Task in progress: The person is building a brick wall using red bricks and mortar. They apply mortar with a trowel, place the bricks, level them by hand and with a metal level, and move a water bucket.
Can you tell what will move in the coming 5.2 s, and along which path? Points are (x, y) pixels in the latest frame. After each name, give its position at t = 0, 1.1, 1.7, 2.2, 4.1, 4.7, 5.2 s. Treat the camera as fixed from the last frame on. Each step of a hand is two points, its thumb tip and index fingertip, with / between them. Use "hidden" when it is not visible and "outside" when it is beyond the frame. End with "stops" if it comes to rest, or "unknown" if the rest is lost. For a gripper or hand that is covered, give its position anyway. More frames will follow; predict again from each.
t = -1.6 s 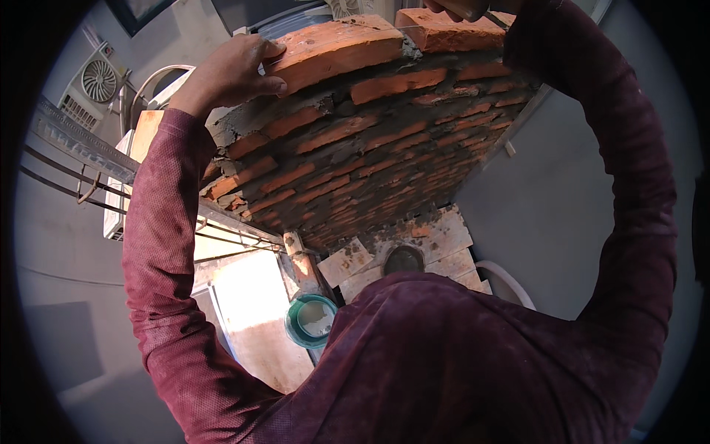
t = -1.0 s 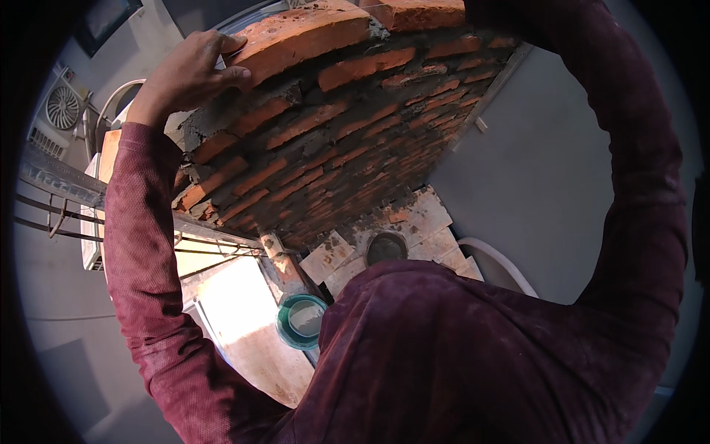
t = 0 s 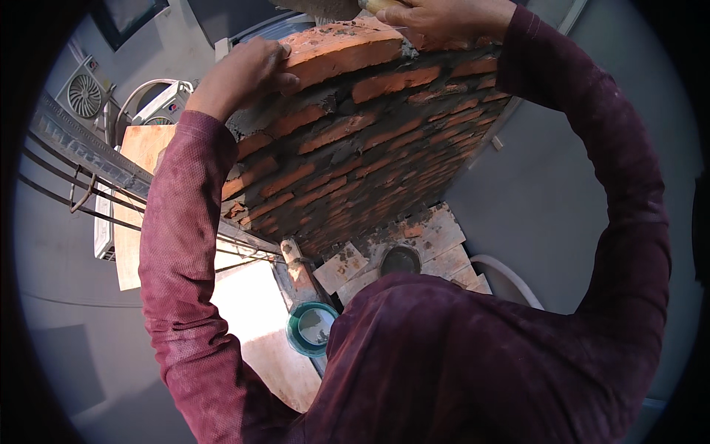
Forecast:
steel trowel with wooden handle: (338, 7) outside (372, 19) (374, 9) (322, 14) (178, 59) (480, 189)
red brick speckled with mortar: (338, 49) (339, 66) (337, 69) (329, 63) (326, 56) (340, 49) (340, 49)
left hand: (292, 81)/(273, 70) (318, 80)/(292, 54) (309, 72)/(294, 64) (308, 88)/(283, 59) (371, 49)/(365, 41) (443, 114)/(441, 75) (397, 345)/(386, 340)
right hand: (376, 19)/(381, 18) (472, 9)/outside (450, 28)/(428, 2) (444, 15)/outside outside (239, 11)/(249, 5) (523, 227)/(516, 206)

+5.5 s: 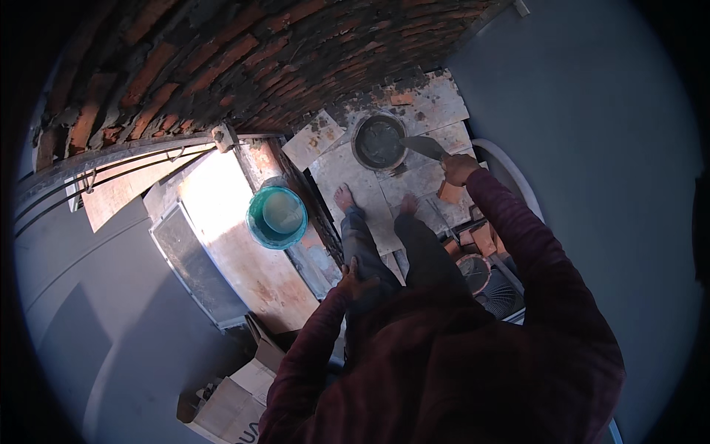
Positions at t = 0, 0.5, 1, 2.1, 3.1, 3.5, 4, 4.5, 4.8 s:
steel trowel with wooden handle: (430, 150) (394, 138) (378, 149) (379, 151) hidden hidden hidden (58, 132) (78, 102)
left hand: (380, 284)/(352, 256) (372, 274)/(363, 261) (368, 275)/(359, 261) (355, 273)/(350, 260) (333, 250)/(321, 245) (314, 274)/(308, 267) (297, 246)/(295, 244) (326, 201)/(330, 197) (322, 228)/(321, 225)
right hand: (452, 173)/(450, 162) (400, 154)/(404, 147) (387, 165)/(390, 165) (381, 174)/(381, 168) unknown

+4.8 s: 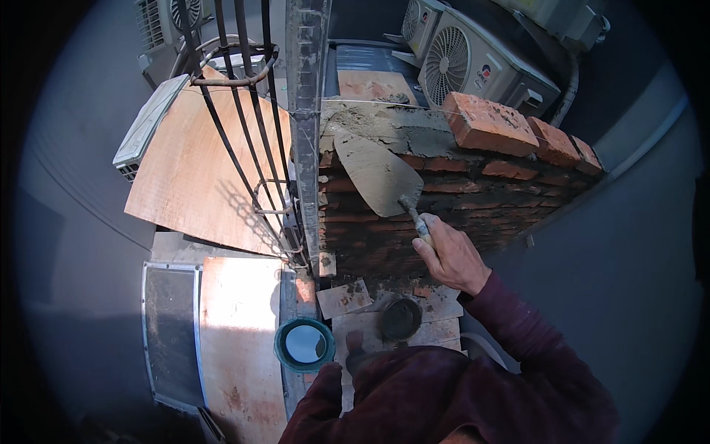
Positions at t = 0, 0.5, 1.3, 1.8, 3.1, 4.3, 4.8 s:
steel trowel with wooden handle: (388, 183) (443, 278) (411, 388) (410, 395) (540, 360) (591, 257) (609, 235)
red brick with a rough edge: hidden hidden (464, 413) (457, 414) (513, 354) (559, 305) (616, 168)
left hand: (339, 373)/(338, 370) (325, 380)/(324, 381) (418, 362)/(425, 356) (439, 411)/(456, 410) (509, 348)/(506, 318) (529, 322)/(529, 273) (549, 133)/(589, 60)
right hand: (416, 243)/(421, 221) (451, 319)/(458, 308) (399, 388)/(397, 391) (415, 390)/(407, 390) (519, 359)/(520, 357) (558, 288)/(562, 283) (587, 262)/(578, 261)

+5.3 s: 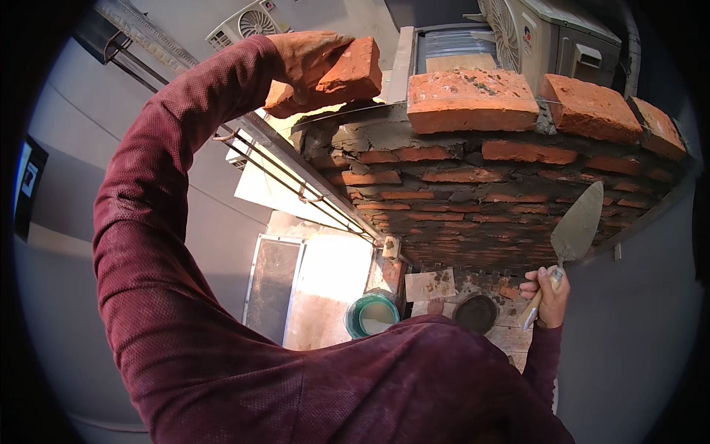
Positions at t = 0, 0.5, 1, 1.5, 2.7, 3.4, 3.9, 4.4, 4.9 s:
steel trowel with wooden handle: (571, 235) (550, 233) (555, 233) (536, 131) (390, 53) (397, 55) (367, 57) (348, 64) (335, 66)
red brick with a rough edge: (327, 78) (328, 94) (322, 105) (321, 108) (379, 93) (346, 101) (326, 114) (299, 113) (298, 107)
left hand: (297, 96)/(354, 40) (301, 110)/(361, 62) (301, 125)/(361, 75) (303, 126)/(366, 77) (296, 187)/(270, 163) (318, 122)/(268, 127) (318, 123)/(288, 128) (303, 129)/(285, 137) (305, 131)/(279, 136)
right hand: (542, 267)/(543, 273) (527, 266)/(531, 270) (526, 271)/(530, 275) (497, 217)/(517, 216) (393, 63)/(403, 71) (387, 61)/(392, 68) (379, 72)/(391, 74) (364, 83)/(373, 82) (359, 83)/(369, 80)

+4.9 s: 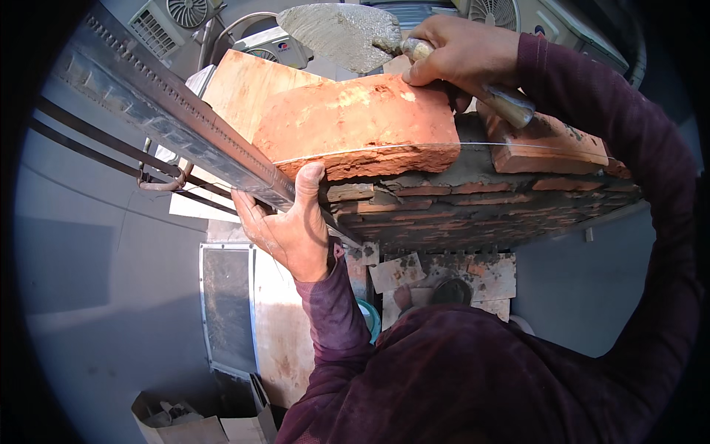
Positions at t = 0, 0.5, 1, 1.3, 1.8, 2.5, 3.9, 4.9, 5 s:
steel trowel with wooden handle: (361, 40) (344, 24) (298, 37) (359, 60) (469, 42) (315, 67) (370, 69) hidden hidden
red brick with a rough edge: (357, 128) (355, 128) (358, 127) (358, 126) (354, 123) (361, 128) (388, 115) (515, 210) (515, 210)
left hand: (317, 154)/(254, 156) (318, 155)/(251, 162) (338, 148)/(256, 155) (335, 147)/(258, 158) (338, 146)/(262, 153) (349, 145)/(277, 163) (346, 144)/(276, 152) (579, 144)/(584, 47) (556, 123)/(565, 65)
right hand: (407, 76)/(413, 73) (415, 61)/(411, 34) (451, 51)/(451, 42) (496, 92)/(467, 71) outside (276, 5)/outside outside unknown

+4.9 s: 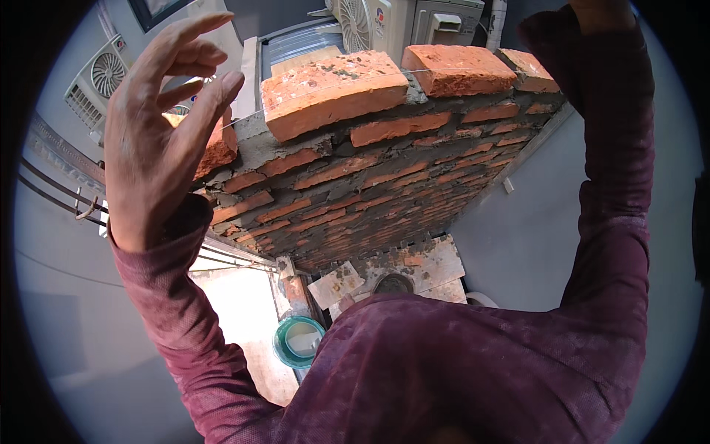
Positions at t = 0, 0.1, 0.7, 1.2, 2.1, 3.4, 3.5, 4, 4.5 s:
steel trowel with wooden handle: hidden hidden (548, 198) (536, 198) (526, 86) (569, 48) (572, 45) (594, 222) (579, 222)
red brick speckled with mortar: (333, 92) (333, 92) (336, 90) (333, 90) (326, 94) (339, 109) stops
plain red brick: (457, 70) (457, 70) (457, 70) (457, 70) (457, 70) (486, 72) (469, 74) (472, 72) (476, 74)
left hand: (250, 80)/(226, 20) (300, 75)/(310, 24) (315, 112)/(363, 54) (307, 109)/(347, 54) (317, 116)/(337, 55) (462, 93)/(447, 31) (448, 93)/(439, 39) (434, 83)/(441, 47) (440, 86)/(442, 50)

